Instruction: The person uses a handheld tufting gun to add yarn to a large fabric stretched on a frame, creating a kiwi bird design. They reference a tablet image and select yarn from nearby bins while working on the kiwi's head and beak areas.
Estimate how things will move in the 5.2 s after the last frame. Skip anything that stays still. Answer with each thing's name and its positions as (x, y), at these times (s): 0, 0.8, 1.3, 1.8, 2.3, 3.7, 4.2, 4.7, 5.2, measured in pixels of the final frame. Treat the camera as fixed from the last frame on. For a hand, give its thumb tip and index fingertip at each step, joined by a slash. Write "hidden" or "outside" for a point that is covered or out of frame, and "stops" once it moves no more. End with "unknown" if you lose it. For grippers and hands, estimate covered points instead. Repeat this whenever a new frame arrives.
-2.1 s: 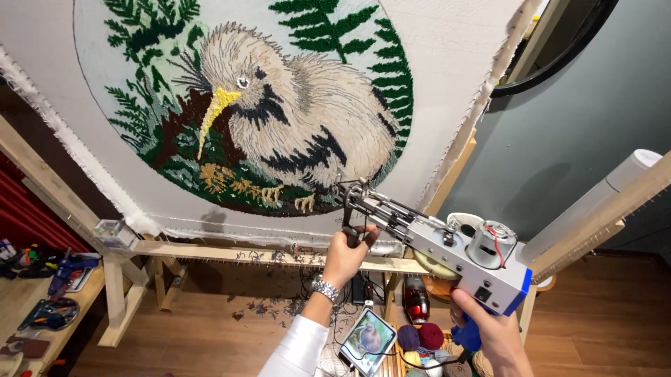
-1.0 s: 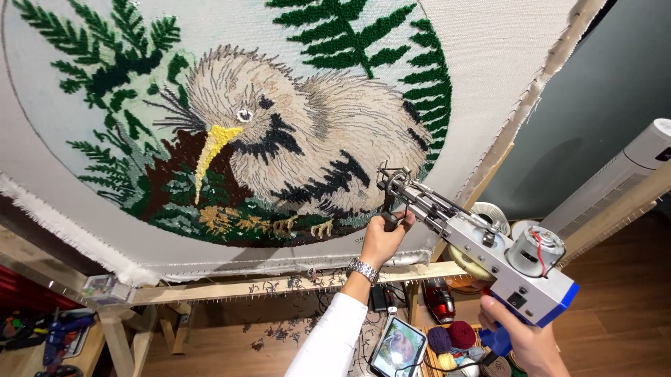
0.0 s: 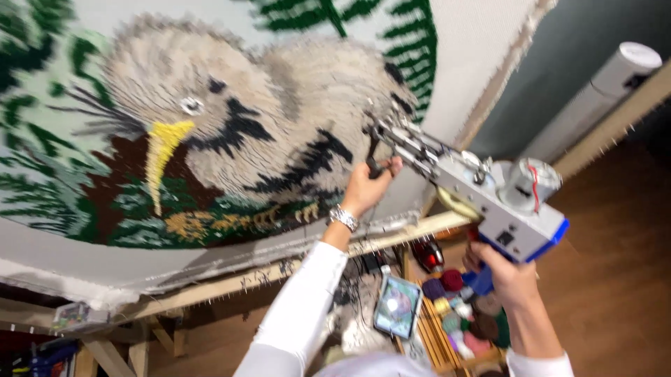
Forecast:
silver and blue tufting gun: (474, 196) (484, 204) (492, 216) (505, 226) (508, 229) (479, 210) (458, 192) (444, 188) (442, 185)
left hand: (397, 166)/(402, 164) (409, 176)/(410, 184) (414, 184)/(415, 200) (418, 200)/(419, 204) (417, 199)/(420, 213) (395, 182)/(395, 190) (368, 179)/(374, 180) (363, 174)/(366, 173) (359, 174)/(363, 172)
right hand: (474, 244)/(482, 243) (493, 252)/(503, 269) (509, 265)/(521, 283) (529, 280)/(540, 296) (532, 283)/(543, 297) (493, 262)/(502, 278) (470, 248)/(476, 239) (475, 233)/(467, 237) (465, 229)/(465, 244)

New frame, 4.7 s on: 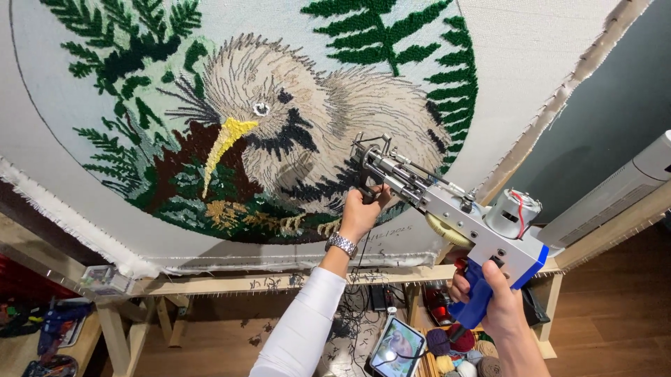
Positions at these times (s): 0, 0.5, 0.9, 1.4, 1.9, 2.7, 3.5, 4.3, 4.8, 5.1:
silver and blue tufting gun: (463, 219) (462, 217) (451, 213) (456, 214) (466, 230) (507, 279) (468, 288) (428, 235) (410, 228) (408, 222)
left hand: (389, 194)/(392, 194) (385, 194)/(389, 193) (377, 193)/(382, 196) (379, 184)/(376, 200) (387, 190)/(386, 207) (406, 234)/(403, 251) (387, 245)/(386, 251) (355, 176)/(368, 184) (355, 167)/(361, 174) (359, 165)/(353, 179)
right hand: (486, 264)/(478, 269) (477, 261)/(476, 277) (471, 256)/(472, 271) (485, 251)/(453, 261) (483, 275)/(472, 278) (551, 346)/(504, 310) (475, 353)/outside (391, 286)/(397, 316) (358, 274)/(361, 300) (356, 270)/(357, 295)

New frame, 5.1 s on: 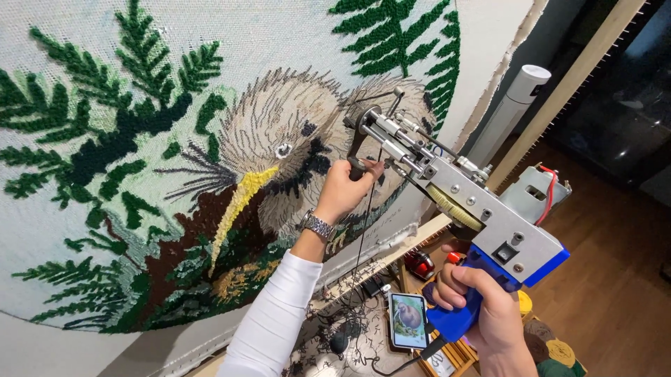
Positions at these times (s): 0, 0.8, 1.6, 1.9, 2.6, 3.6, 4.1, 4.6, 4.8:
silver and blue tufting gun: (472, 203) (436, 183) (439, 182) (445, 188) (452, 186) (443, 177) (449, 170) (456, 175) (473, 188)
left hand: (381, 169)/(378, 185) (365, 155)/(360, 165) (362, 153)/(336, 167) (364, 159)/(330, 169) (369, 159)/(337, 166) (339, 145)/(321, 164) (345, 137)/(322, 159) (369, 154)/(363, 152) (399, 161)/(400, 169)
right hand: (452, 267)/(465, 289) (415, 247)/(435, 255) (422, 240)/(413, 237) (427, 243)/(417, 246) (435, 244)/(423, 236) (431, 237)/(414, 229) (436, 233)/(430, 241) (449, 240)/(460, 250) (471, 255)/(474, 256)

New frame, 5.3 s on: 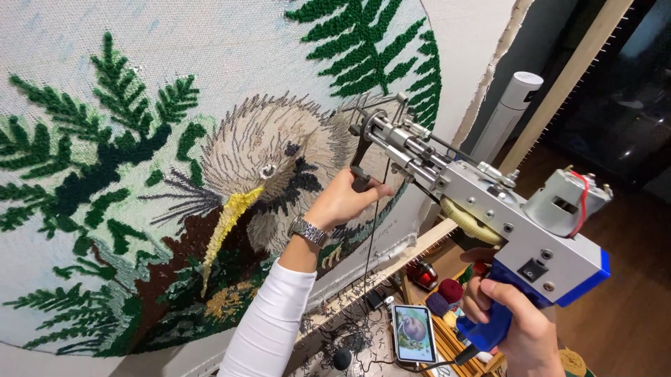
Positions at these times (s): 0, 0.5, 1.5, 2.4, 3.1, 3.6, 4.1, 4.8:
silver and blue tufting gun: (489, 210) (465, 200) (435, 188) (474, 209) (510, 216) (503, 221) (483, 214) (469, 201)
left hand: (393, 191)/(380, 203) (370, 200)/(368, 206) (362, 176)/(357, 169) (389, 174)/(389, 176) (337, 127)/(354, 127) (366, 162)/(370, 162) (384, 197)/(391, 182) (384, 190)/(386, 184)
right hand: (485, 280)/(474, 275) (464, 268)/(464, 264) (432, 250)/(429, 250) (476, 275)/(475, 277) (513, 294)/(485, 264) (506, 299)/(504, 303) (491, 284)/(489, 292) (476, 268)/(449, 244)

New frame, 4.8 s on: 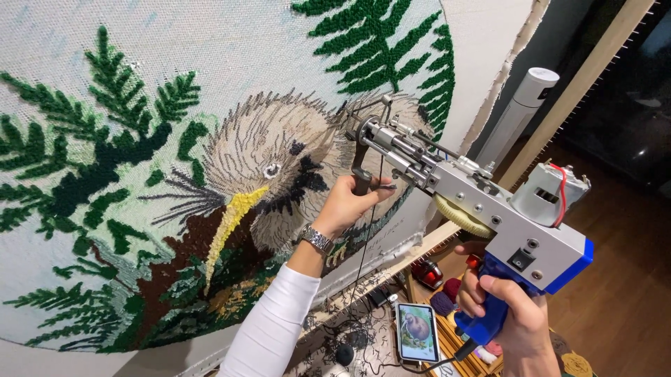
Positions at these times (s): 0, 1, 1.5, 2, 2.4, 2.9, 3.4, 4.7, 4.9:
silver and blue tufting gun: (479, 205) (449, 183) (462, 183) (497, 206) (508, 207) (540, 204) (531, 207) (500, 209) (496, 206)
left hand: (390, 192)/(392, 185) (381, 167)/(375, 158) (383, 161)/(384, 153) (395, 170)/(404, 163) (401, 179)/(413, 167) (419, 189)/(427, 179) (351, 115)/(356, 113) (402, 199)/(403, 201) (395, 206)/(394, 207)
right hand: (485, 276)/(457, 249) (451, 246)/(449, 238) (469, 247)/(454, 225) (503, 274)/(477, 251) (516, 278)/(483, 248) (544, 292)/(518, 268) (541, 284)/(509, 248) (514, 285)/(488, 254) (510, 282)/(486, 253)

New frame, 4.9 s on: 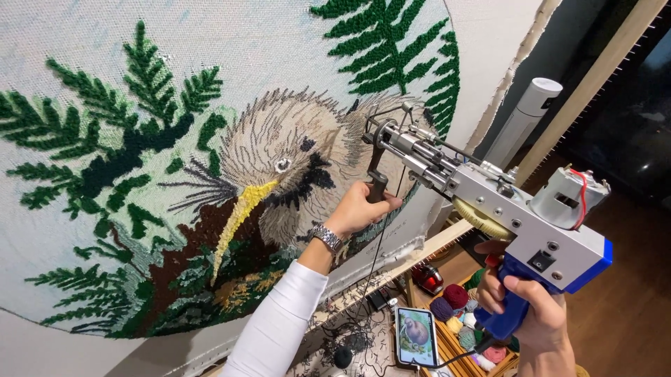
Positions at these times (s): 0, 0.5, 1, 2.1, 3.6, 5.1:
silver and blue tufting gun: (498, 206) (489, 201) (483, 198) (458, 189) (512, 217) (544, 213)
left hand: (399, 205)/(398, 206) (399, 203)/(389, 206) (393, 196)/(386, 193) (371, 177)/(357, 185) (426, 171)/(424, 174) (390, 128)/(393, 132)
right hand: (510, 279)/(487, 251) (501, 270)/(499, 256) (494, 270)/(490, 257) (451, 251)/(433, 245) (508, 263)/(508, 261) (548, 269)/(533, 257)

